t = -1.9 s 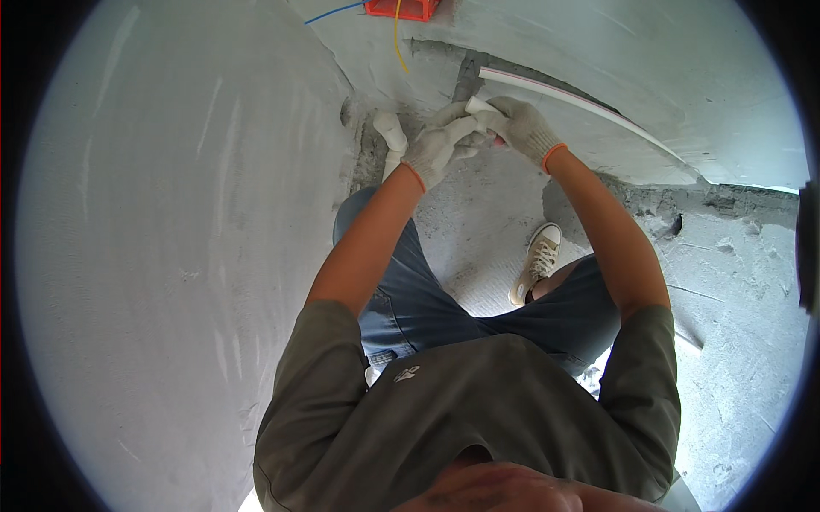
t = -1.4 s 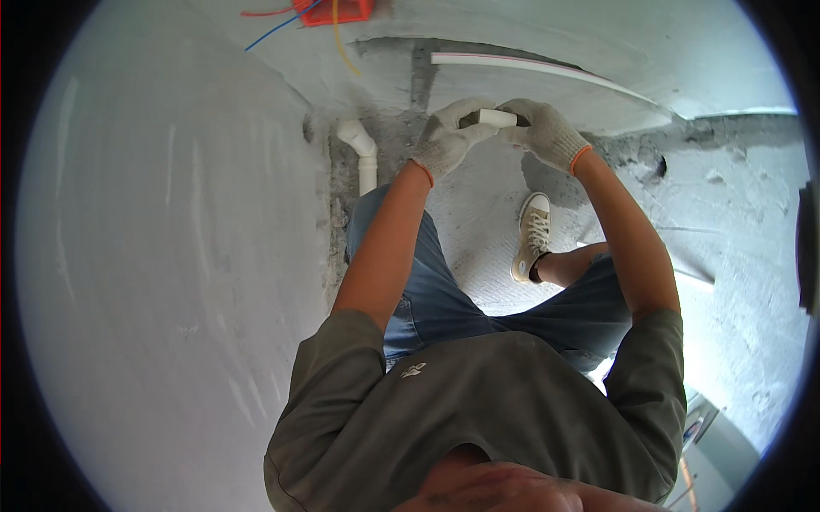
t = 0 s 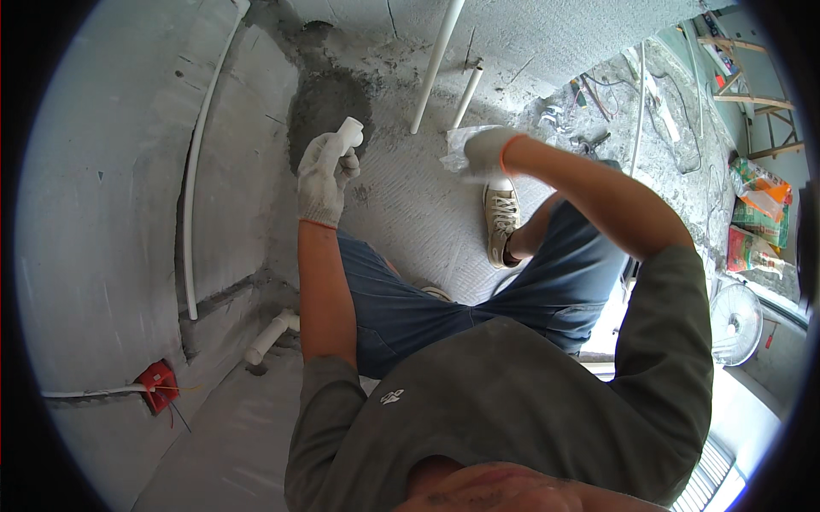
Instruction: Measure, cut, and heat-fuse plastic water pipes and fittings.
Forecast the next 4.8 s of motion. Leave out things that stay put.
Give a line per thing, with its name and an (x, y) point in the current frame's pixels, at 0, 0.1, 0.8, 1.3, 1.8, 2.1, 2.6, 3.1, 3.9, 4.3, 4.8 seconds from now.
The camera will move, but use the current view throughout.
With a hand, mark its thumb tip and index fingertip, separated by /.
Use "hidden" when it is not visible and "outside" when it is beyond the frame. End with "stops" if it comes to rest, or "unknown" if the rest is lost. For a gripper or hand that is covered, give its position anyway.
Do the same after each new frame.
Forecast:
white plastic tee fitting: (350, 132) (355, 125) (379, 127) (424, 151) (369, 142) (415, 134) (484, 127) (538, 126) (579, 237) (613, 245) (637, 260)
short white pipe with red stripe: (466, 99) (466, 99) (461, 119) (485, 84) (361, 117) (417, 107) (520, 135) (561, 109) (604, 235) (628, 254) (652, 270)
green pipe fusion welder: hidden hidden hidden hidden hidden hidden (520, 416) (520, 416) (520, 416) (486, 415) (543, 347)
left hand: (334, 134)/(343, 137) (336, 125)/(349, 127) (367, 113)/(382, 119) (422, 121)/(425, 123) (342, 107)/(370, 95) (413, 89)/(427, 87) (529, 125)/(533, 139) (566, 104)/(553, 111) (602, 231)/(582, 234) (634, 244)/(619, 247) (660, 265)/(650, 274)
right hand: (470, 175)/(484, 166) (469, 132)/(490, 130) (458, 95)/(460, 99) (520, 56)/(514, 58) (416, 151)/(429, 137) (425, 155)/(417, 127) (508, 198)/(509, 187) (494, 183)/(480, 170) (521, 399)/(507, 406) (496, 413)/(484, 415) (531, 336)/(516, 340)

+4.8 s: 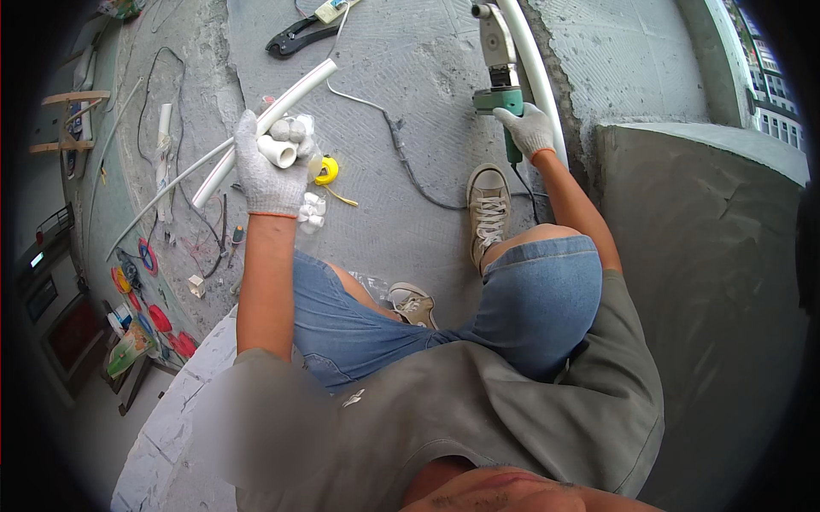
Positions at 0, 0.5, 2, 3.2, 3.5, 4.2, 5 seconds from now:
white plastic tee fitting: (277, 151) (308, 148) (363, 147) (345, 65) (376, 28) outside (387, 103)
short white pipe with red stripe: (260, 127) (292, 129) (330, 146) (270, 183) (316, 113) (320, 202) (283, 149)
green pipe fusion welder: (502, 84) (497, 94) (477, 105) stops
left hand: (244, 116)/(270, 98) (280, 114)/(304, 105) (328, 120)/(349, 110) (265, 170)/(291, 149) (348, 253)/(338, 198) (304, 155)/(339, 201) (240, 135)/(259, 133)
right hand: (495, 112)/(512, 117) (483, 129)/(498, 134) (447, 159)/(441, 123) (355, 120)/(352, 97) (387, 164)/(413, 155) (418, 11)/outside (352, 88)/(367, 97)

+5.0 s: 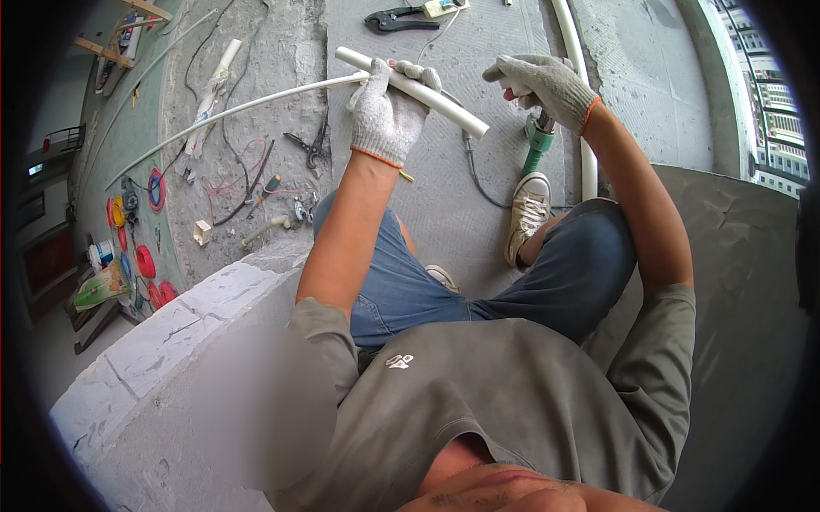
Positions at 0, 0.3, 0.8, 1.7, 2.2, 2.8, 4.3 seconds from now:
white plastic tee fitting: (512, 84) (506, 111) (518, 96) (537, 72) (556, 101) (594, 109) (570, 102)
short white pipe with red stripe: (413, 88) (411, 94) (415, 74) (404, 101) (435, 98) (481, 80) (550, 77)
left hand: (377, 61)/(398, 66) (381, 70)/(392, 74) (446, 54)/(437, 63) (439, 107)/(433, 85) (467, 111)/(460, 91) (507, 87)/(491, 82) (575, 88)/(564, 84)
right hand: (498, 62)/(491, 77) (482, 79)/(478, 107) (510, 118)/(521, 99) (522, 80)/(519, 44) (549, 112)/(544, 99) (580, 123)/(580, 102) (564, 114)/(563, 86)

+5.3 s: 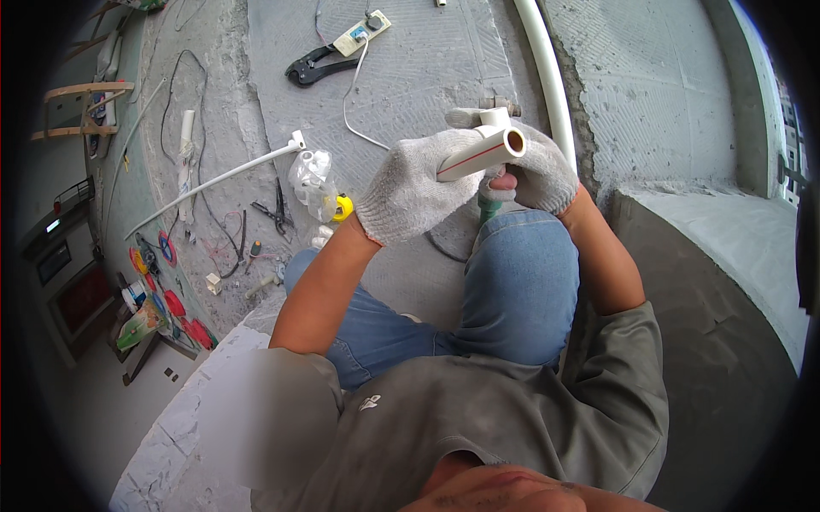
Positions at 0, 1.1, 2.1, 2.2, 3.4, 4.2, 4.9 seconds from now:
white plastic tee fitting: (495, 120) (513, 91) (531, 120) stops
short white pipe with red stripe: (442, 174) (437, 181) (396, 114) stops
left hand: (475, 176)/(481, 139) (474, 182)/(472, 150) (421, 116)/(424, 106) (421, 115)/(424, 105) (425, 112)/(425, 108) (424, 121)/(428, 114) (430, 122)/(432, 116)
right hand: (505, 140)/(466, 128) (537, 77)/(500, 78) (524, 138)/(527, 118) (523, 139)/(527, 119) (525, 129)/(527, 114) stops

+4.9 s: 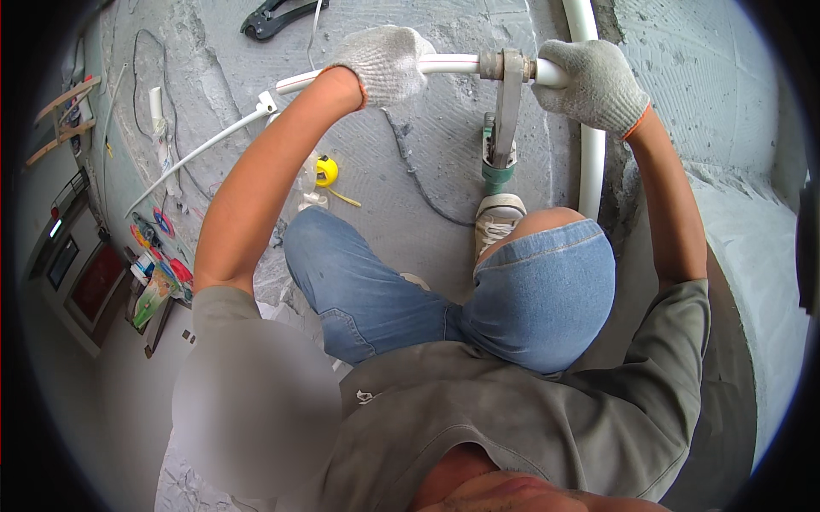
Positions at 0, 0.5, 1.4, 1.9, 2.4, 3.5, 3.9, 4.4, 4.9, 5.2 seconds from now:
short white pipe with red stripe: (379, 67) (385, 67) (383, 66) (385, 61) (381, 64) (389, 54) (392, 56) (391, 53) (395, 49) (379, 53)
left hand: (423, 74)/(427, 63) (423, 65)/(424, 59) (423, 64)/(422, 58) (426, 75)/(428, 65) (423, 62)/(422, 55) (431, 70)/(431, 63) (436, 53)/(432, 50) (436, 46)/(432, 45) (433, 53)/(434, 47) (412, 47)/(418, 35)
right hand: (547, 86)/(550, 65) (549, 100)/(550, 81) (545, 96)/(551, 82) (548, 80)/(551, 60) (540, 98)/(547, 85) (541, 76)/(552, 58) (544, 85)/(548, 68) (544, 85)/(547, 68) (546, 65)/(560, 54) (558, 105)/(573, 102)

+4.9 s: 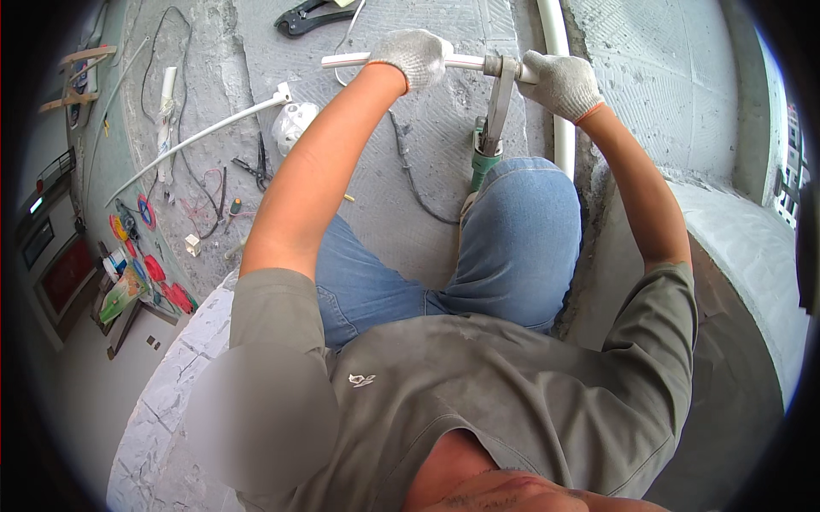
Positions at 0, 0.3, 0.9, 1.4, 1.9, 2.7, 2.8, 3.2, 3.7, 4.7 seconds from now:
white plastic tee fitting: (530, 73) (540, 83) (546, 91) (425, 245) (385, 294) (388, 308) (388, 311) (384, 319) (381, 312) (365, 301)
short white pipe with red stripe: (406, 58) (394, 59) (359, 68) (302, 216) (299, 290) (316, 301) (317, 305) (318, 314) (314, 311) (315, 298)
left hand: (437, 64)/(437, 60) (421, 57)/(426, 49) (389, 69)/(388, 62) (324, 207)/(326, 198) (320, 290)/(318, 276) (338, 299)/(331, 295) (340, 301)/(333, 297) (341, 308)/(333, 305) (333, 306)/(331, 301) (336, 295)/(340, 287)
right hand: (525, 77)/(536, 69) (533, 108)/(546, 108) (513, 109)/(534, 101) (420, 261)/(432, 232) (380, 312)/(389, 291) (387, 317)/(393, 301) (386, 320)/(393, 303) (380, 328)/(386, 314) (376, 330)/(383, 308) (346, 284)/(360, 285)

